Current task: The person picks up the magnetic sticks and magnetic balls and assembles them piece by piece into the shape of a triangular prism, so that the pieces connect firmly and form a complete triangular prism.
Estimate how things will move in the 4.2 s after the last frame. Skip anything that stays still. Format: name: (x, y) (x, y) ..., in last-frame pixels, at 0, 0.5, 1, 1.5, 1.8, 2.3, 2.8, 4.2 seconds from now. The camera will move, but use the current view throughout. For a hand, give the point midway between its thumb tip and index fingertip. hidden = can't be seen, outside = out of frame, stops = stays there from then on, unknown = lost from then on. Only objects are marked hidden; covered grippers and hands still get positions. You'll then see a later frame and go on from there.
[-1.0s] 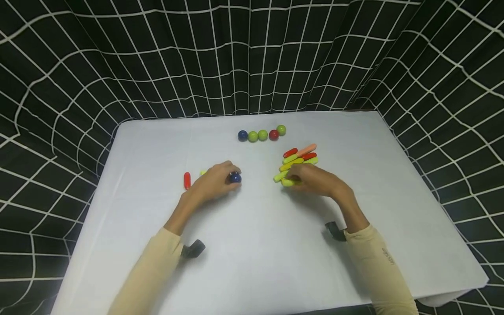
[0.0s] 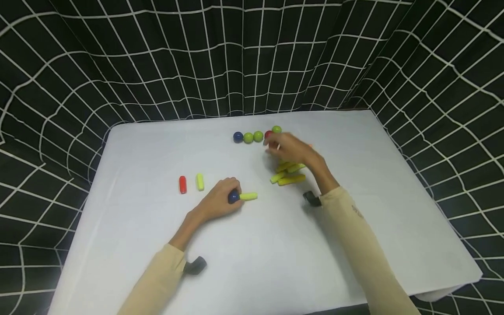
green magnetic ball: (276, 129) (276, 129) (277, 141) (267, 190) (264, 193) stops
right hand: (270, 150) (288, 134) (280, 143) (272, 194) (267, 199) (274, 194) (297, 179) (315, 167)

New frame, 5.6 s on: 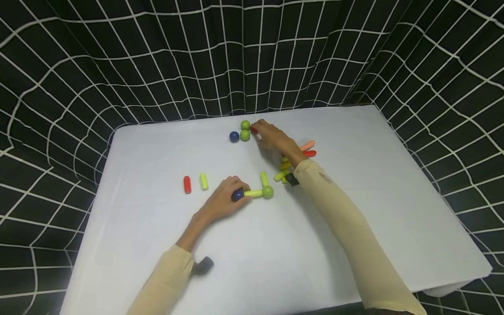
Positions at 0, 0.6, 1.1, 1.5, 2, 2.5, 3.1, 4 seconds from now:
red magnetic ball: (254, 129) (256, 147) (259, 163) (260, 164) (261, 166) (262, 166) (262, 166) (255, 167)
short lime magnetic stick: (204, 181) (204, 181) (204, 181) (204, 181) (204, 181) (219, 180) (237, 178) (244, 177)
left hand: (255, 195) (254, 196) (254, 196) (254, 195) (254, 194) (213, 178) (248, 177) (249, 177)
right hand: (261, 133) (260, 136) (260, 170) (261, 171) (262, 167) (267, 194) (268, 193) (264, 189)

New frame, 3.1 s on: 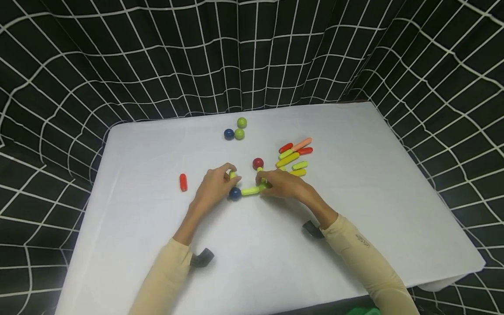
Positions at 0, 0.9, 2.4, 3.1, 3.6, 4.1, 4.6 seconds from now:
short lime magnetic stick: (233, 176) (241, 175) (242, 176) stops
short lime magnetic stick: (300, 165) (300, 165) (300, 165) (299, 166) (294, 162) (237, 183) (237, 183)
left hand: (244, 175) (246, 175) (248, 181) (247, 190) stops
right hand: (264, 190) (260, 187) (262, 187) (304, 168) (298, 165) (242, 188) (273, 170)

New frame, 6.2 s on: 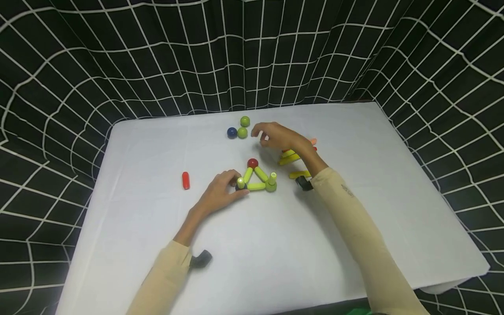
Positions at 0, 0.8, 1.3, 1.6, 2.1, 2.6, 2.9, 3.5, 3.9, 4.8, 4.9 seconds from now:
green magnetic ball: (243, 133) (247, 158) (241, 178) stops
green magnetic ball: (245, 122) (245, 122) (245, 122) (245, 122) (255, 134) (265, 146) (273, 171) stops
right hand: (261, 142) (246, 160) (243, 184) (248, 148) (253, 131) (268, 149) (277, 174) (293, 149) (295, 155) (290, 149) (292, 149)

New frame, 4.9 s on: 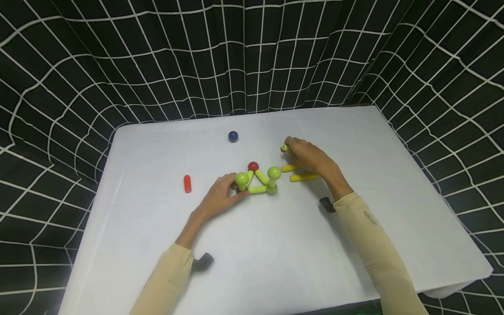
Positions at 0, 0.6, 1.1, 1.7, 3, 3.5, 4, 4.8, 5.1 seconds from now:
blue magnetic ball: hidden hidden hidden hidden hidden hidden (253, 168) (269, 173) (270, 174)
green magnetic ball: (242, 179) (242, 179) (242, 179) (242, 179) (242, 179) (241, 175) (250, 153) (273, 157) (273, 157)
green magnetic ball: (274, 173) (274, 173) (274, 173) (274, 173) (274, 173) (274, 169) (238, 179) (241, 161) (241, 161)
red magnetic ball: (253, 166) (253, 166) (253, 166) (253, 166) (253, 166) (255, 163) (268, 187) (258, 198) (258, 198)
green magnetic ball: (272, 189) (272, 189) (272, 189) (272, 189) hidden (272, 187) (238, 188) (243, 175) hidden
short lime magnetic stick: (257, 189) (257, 189) (257, 189) (257, 189) hidden (256, 188) (257, 182) (257, 174) (257, 175)
short lime magnetic stick: (261, 177) (261, 177) (261, 177) (261, 177) hidden hidden hidden (250, 186) (250, 186)
short lime magnetic stick: (250, 176) hidden hidden hidden hidden hidden (259, 179) (265, 185) (264, 185)
short lime magnetic stick: hidden hidden hidden hidden hidden (242, 182) (251, 162) (271, 167) (271, 167)
short lime magnetic stick: (272, 183) (272, 183) (272, 183) (272, 183) (272, 183) (273, 180) (260, 175) (242, 170) (242, 170)
short lime magnetic stick: (285, 148) (257, 174) (255, 175) (258, 174) (258, 174) (257, 171) (245, 165) (257, 159) (258, 159)
long yellow magnetic stick: (304, 177) hidden hidden (303, 178) (254, 186) (258, 182) (246, 175) (256, 167) (256, 167)
left hand: (250, 191) (250, 190) (251, 189) (251, 189) (252, 190) (248, 186) (250, 185) (253, 171) (253, 172)
right hand: (292, 152) (264, 177) (266, 169) (316, 178) (272, 189) (280, 193) (258, 204) (273, 174) (282, 167)

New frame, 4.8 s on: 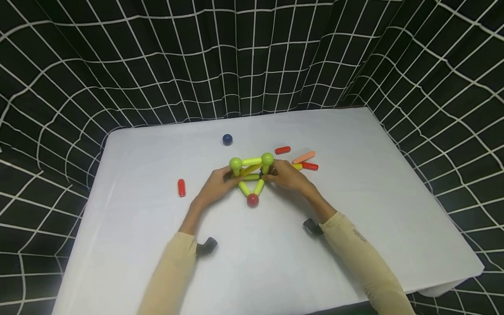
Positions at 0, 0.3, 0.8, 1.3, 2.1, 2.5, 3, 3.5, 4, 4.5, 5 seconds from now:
blue magnetic ball: (227, 139) (227, 139) (227, 139) (227, 139) (227, 139) (227, 139) (227, 139) (227, 139) (215, 138) (252, 190) (252, 191)
short red magnetic stick: (310, 166) (310, 166) (308, 166) (313, 166) (255, 195) (255, 196) (252, 195) (252, 195) (252, 195) hidden hidden
left hand: (248, 173) (247, 174) (248, 174) (247, 174) (247, 175) (247, 176) (246, 174) (227, 141) (226, 139) (264, 192) (232, 167)
right hand: (268, 176) (276, 169) (313, 167) (319, 170) (258, 199) (260, 199) (270, 194) (268, 178) (268, 175) (268, 174) (276, 169)

